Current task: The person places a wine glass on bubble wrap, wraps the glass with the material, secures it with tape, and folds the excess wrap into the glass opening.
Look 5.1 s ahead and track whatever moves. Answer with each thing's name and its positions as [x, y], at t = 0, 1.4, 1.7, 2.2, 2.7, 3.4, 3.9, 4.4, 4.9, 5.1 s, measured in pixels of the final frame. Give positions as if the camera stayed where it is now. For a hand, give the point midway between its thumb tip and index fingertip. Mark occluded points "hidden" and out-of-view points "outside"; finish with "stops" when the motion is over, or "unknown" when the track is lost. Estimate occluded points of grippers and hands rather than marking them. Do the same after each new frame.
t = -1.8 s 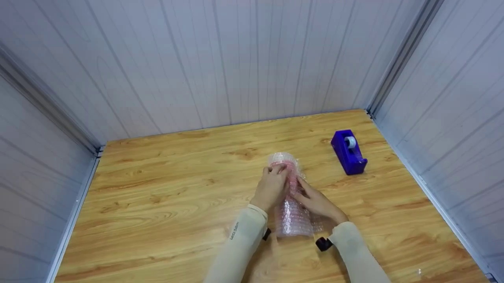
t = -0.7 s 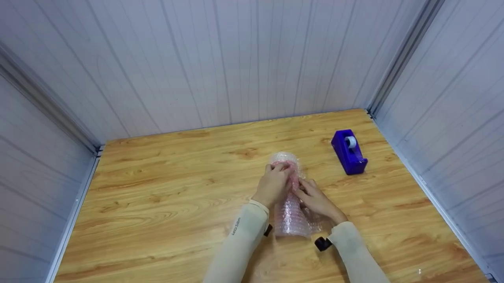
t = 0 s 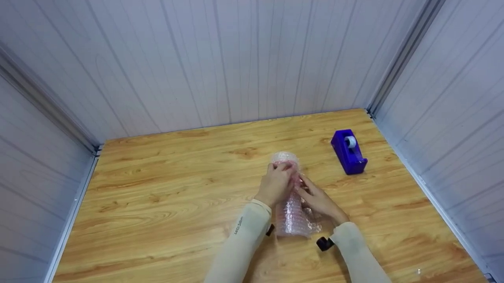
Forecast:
red glass in bubble wrap: [290, 197] [291, 195] [293, 195] [295, 195] [295, 195] [299, 195] [300, 194] [301, 194] [295, 195] [291, 195]

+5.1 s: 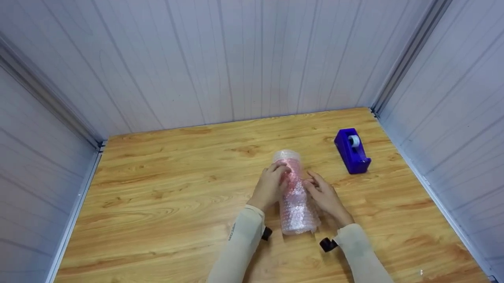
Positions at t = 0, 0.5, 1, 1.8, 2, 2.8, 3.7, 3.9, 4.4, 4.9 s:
red glass in bubble wrap: [294, 193] [286, 196] [277, 199] stops
left hand: [287, 173] [273, 173] [261, 180] [263, 170] [266, 168] stops
right hand: [304, 175] [292, 177] [277, 182] [265, 185] [266, 185] [270, 190] [325, 162] [341, 157] [369, 151] [365, 154]

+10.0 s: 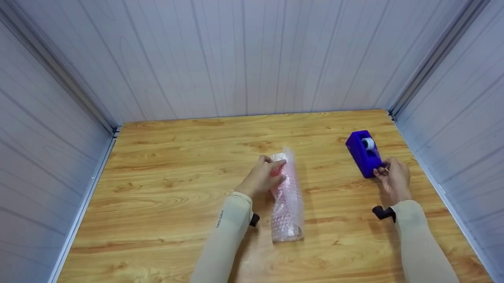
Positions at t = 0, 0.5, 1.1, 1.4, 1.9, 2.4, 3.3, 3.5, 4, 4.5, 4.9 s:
left hand: [283, 167] [283, 166] [284, 167] [285, 167] [286, 167] [287, 167] [290, 168] [290, 168] [293, 170] stops
right hand: [383, 159] [386, 163] [381, 169] [379, 168] [377, 168] [371, 172] [342, 173] [329, 170] [303, 171] [291, 172] [288, 173]

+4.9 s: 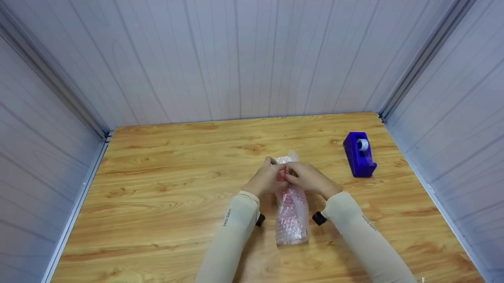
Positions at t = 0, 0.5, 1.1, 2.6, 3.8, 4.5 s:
red glass in bubble wrap: [291, 200] [291, 200] [291, 200] [291, 200] [289, 189] [290, 177]
left hand: [288, 175] [288, 174] [288, 173] [279, 167] [277, 164] [282, 167]
right hand: [282, 175] [285, 177] [289, 175] [296, 179] [293, 167] [297, 169]

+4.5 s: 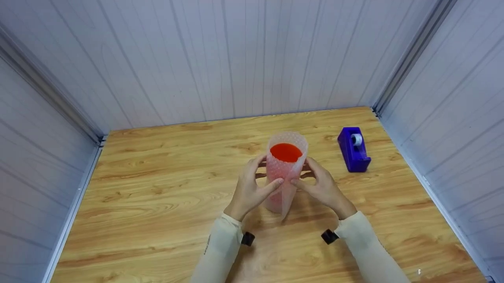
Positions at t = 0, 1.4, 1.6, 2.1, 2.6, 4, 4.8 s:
left hand: [275, 165] [275, 167] [276, 169] [276, 169] [276, 169] [276, 174] [280, 178]
right hand: [290, 166] [295, 169] [294, 169] [296, 173] [294, 176] stops

